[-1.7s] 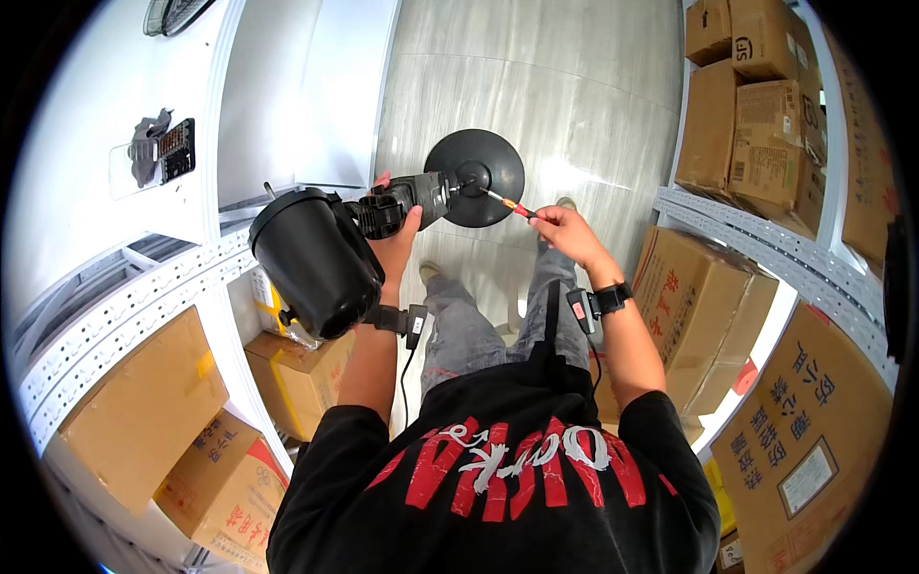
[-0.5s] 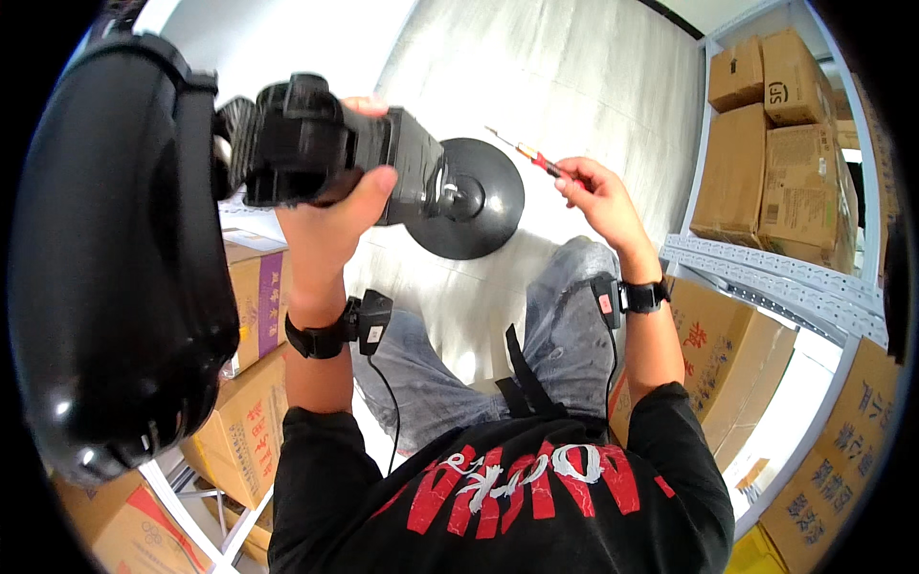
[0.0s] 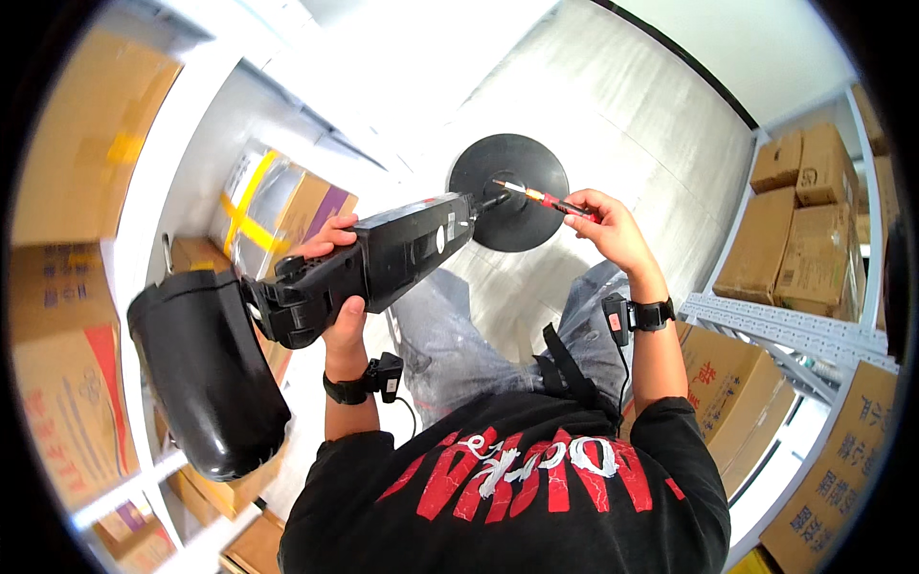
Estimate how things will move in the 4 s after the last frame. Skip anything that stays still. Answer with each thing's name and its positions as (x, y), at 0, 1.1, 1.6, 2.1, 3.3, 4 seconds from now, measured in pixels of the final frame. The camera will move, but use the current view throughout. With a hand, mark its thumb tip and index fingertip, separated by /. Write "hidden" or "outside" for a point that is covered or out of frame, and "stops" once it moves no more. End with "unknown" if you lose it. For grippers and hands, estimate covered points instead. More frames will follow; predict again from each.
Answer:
black pedestal fan body with round base: (416, 241) (390, 330) (386, 318) (377, 322) (376, 320) (365, 328)
red and black screwdriver: (547, 199) (405, 257) (423, 245) (441, 266) (458, 272) (458, 275)
left hand: (360, 300)/(328, 243) (309, 400)/(293, 367) (296, 363)/(291, 327) (287, 366)/(280, 328) (280, 362)/(281, 318) (278, 364)/(277, 324)
right hand: (567, 219)/(564, 208) (412, 268)/(417, 266) (427, 260)/(436, 258) (461, 277)/(458, 267) (468, 279)/(458, 268) (464, 284)/(461, 273)

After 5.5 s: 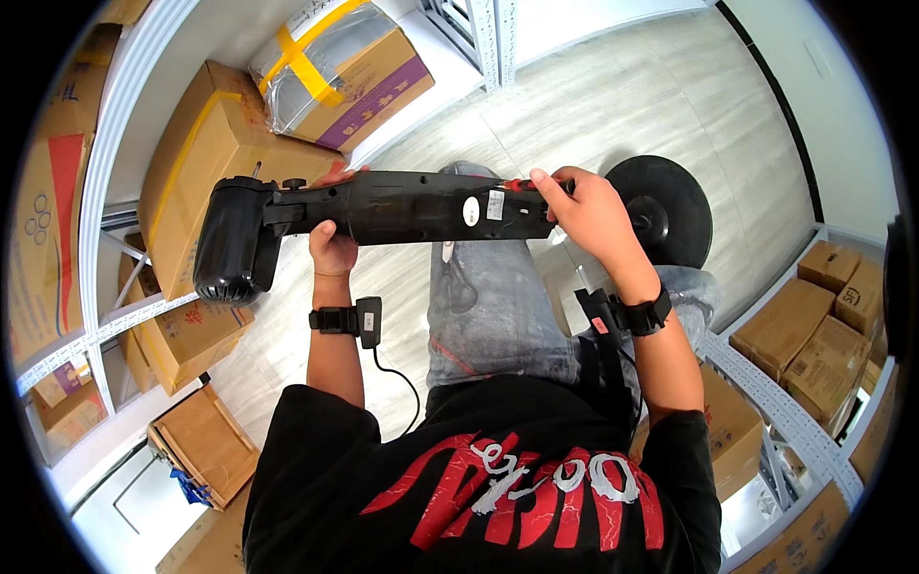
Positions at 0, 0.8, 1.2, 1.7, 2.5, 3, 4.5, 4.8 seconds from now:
left hand: (329, 223)/(340, 172) (329, 220)/(334, 170) (329, 220)/(336, 170) (312, 220)/(323, 170) (324, 193)/(338, 179) (326, 189)/(342, 174) (343, 188)/(346, 173) (347, 190)/(346, 169)
right hand: (538, 181)/(550, 191) (531, 177)/(560, 194) (534, 189)/(557, 180) (530, 178)/(549, 179) (534, 173)/(553, 178) (535, 173)/(553, 173) (552, 178)/(560, 164) (550, 181)/(556, 166)

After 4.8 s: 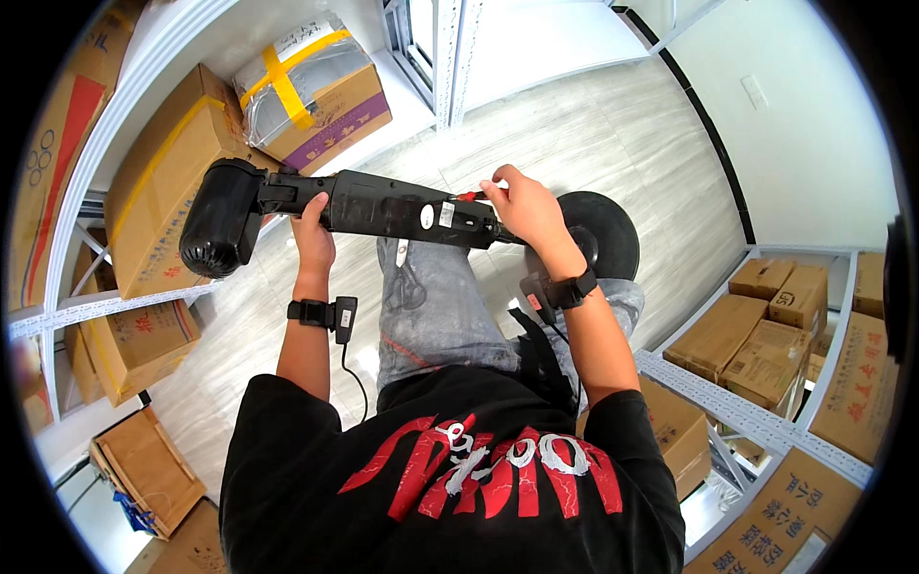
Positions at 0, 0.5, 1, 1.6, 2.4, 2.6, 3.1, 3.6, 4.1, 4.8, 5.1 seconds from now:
black pedestal fan body with round base: (411, 211) (413, 210) (411, 211) (411, 211) (415, 210) (418, 208) (475, 150) (508, 127) (489, 117) (499, 123) (507, 137)
red and black screwdriver: (475, 195) (481, 192) (482, 195) (490, 195) (527, 180) (557, 163) (654, 127) (783, 87) outside outside outside
left hand: (321, 195)/(320, 178) (322, 194)/(320, 177) (316, 194)/(320, 181) (315, 194)/(318, 180) (325, 194)/(320, 171) (327, 192)/(323, 170) (388, 107)/(382, 87) (447, 76)/(414, 60) (437, 84)/(413, 74) (427, 96)/(398, 103) (431, 114)/(400, 127)
right hand: (490, 196)/(496, 184) (488, 194)/(494, 180) (492, 192)/(499, 182) (504, 199)/(507, 189) (551, 189)/(553, 182) (583, 178)/(586, 171) (681, 150)/(681, 145) (804, 115)/(800, 110) outside outside outside

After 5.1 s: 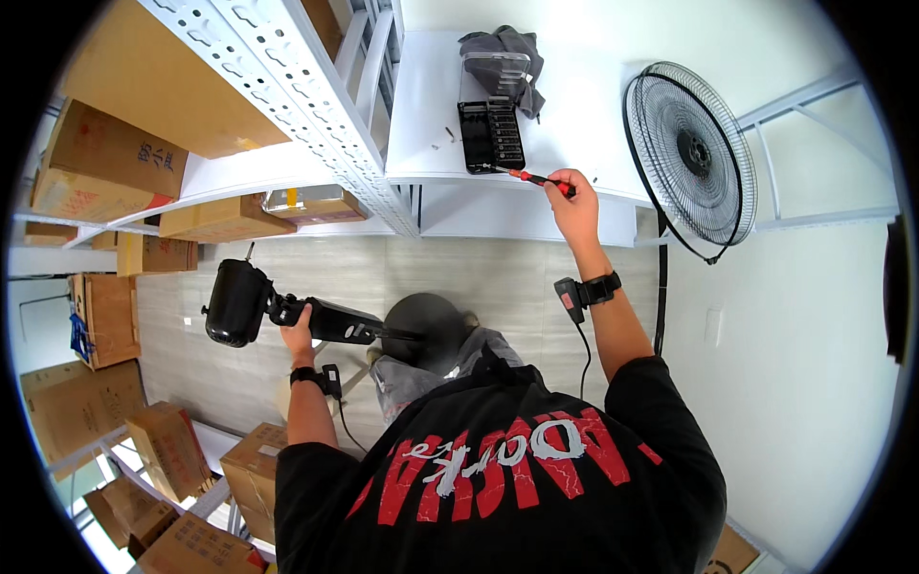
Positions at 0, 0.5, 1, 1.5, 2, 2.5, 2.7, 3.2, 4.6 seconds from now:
red and black screwdriver: (533, 178) (530, 178) (528, 177) (524, 184) (519, 180) (520, 174) (521, 172) (515, 167) (518, 161)
right hand: (548, 184)/(551, 179) (540, 187)/(545, 178) (538, 186)/(541, 177) (538, 200)/(535, 189) (537, 195)/(529, 184) (540, 186)/(532, 175) (543, 183)/(532, 173) (538, 177)/(526, 170) (540, 167)/(531, 158)

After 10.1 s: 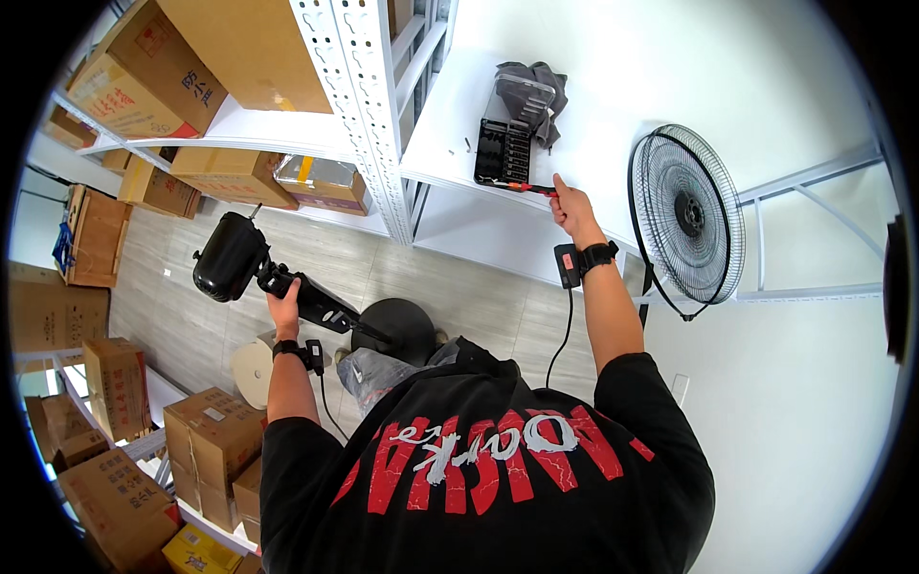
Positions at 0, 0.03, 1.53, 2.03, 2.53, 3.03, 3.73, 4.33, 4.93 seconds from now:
black pedestal fan body with round base: (326, 310) (326, 310) (321, 305) (316, 319) (295, 347) (288, 364) stops
red and black screwdriver: (527, 187) (527, 187) (507, 208) (451, 246) (380, 285) (333, 311) (319, 323) stops
left hand: (296, 279)/(282, 272) (296, 279)/(282, 272) (295, 278)/(285, 274) (280, 300)/(270, 304) (248, 355)/(248, 363) (242, 373)/(242, 375) (233, 362)/(238, 362) stops
right hand: (555, 173)/(554, 194) (555, 174)/(553, 194) (540, 199)/(532, 206) (472, 237)/(466, 238) (394, 273)/(392, 275) (342, 304)/(341, 303) (325, 327)/(321, 323) (322, 329)/(317, 324) (320, 332)/(318, 328)

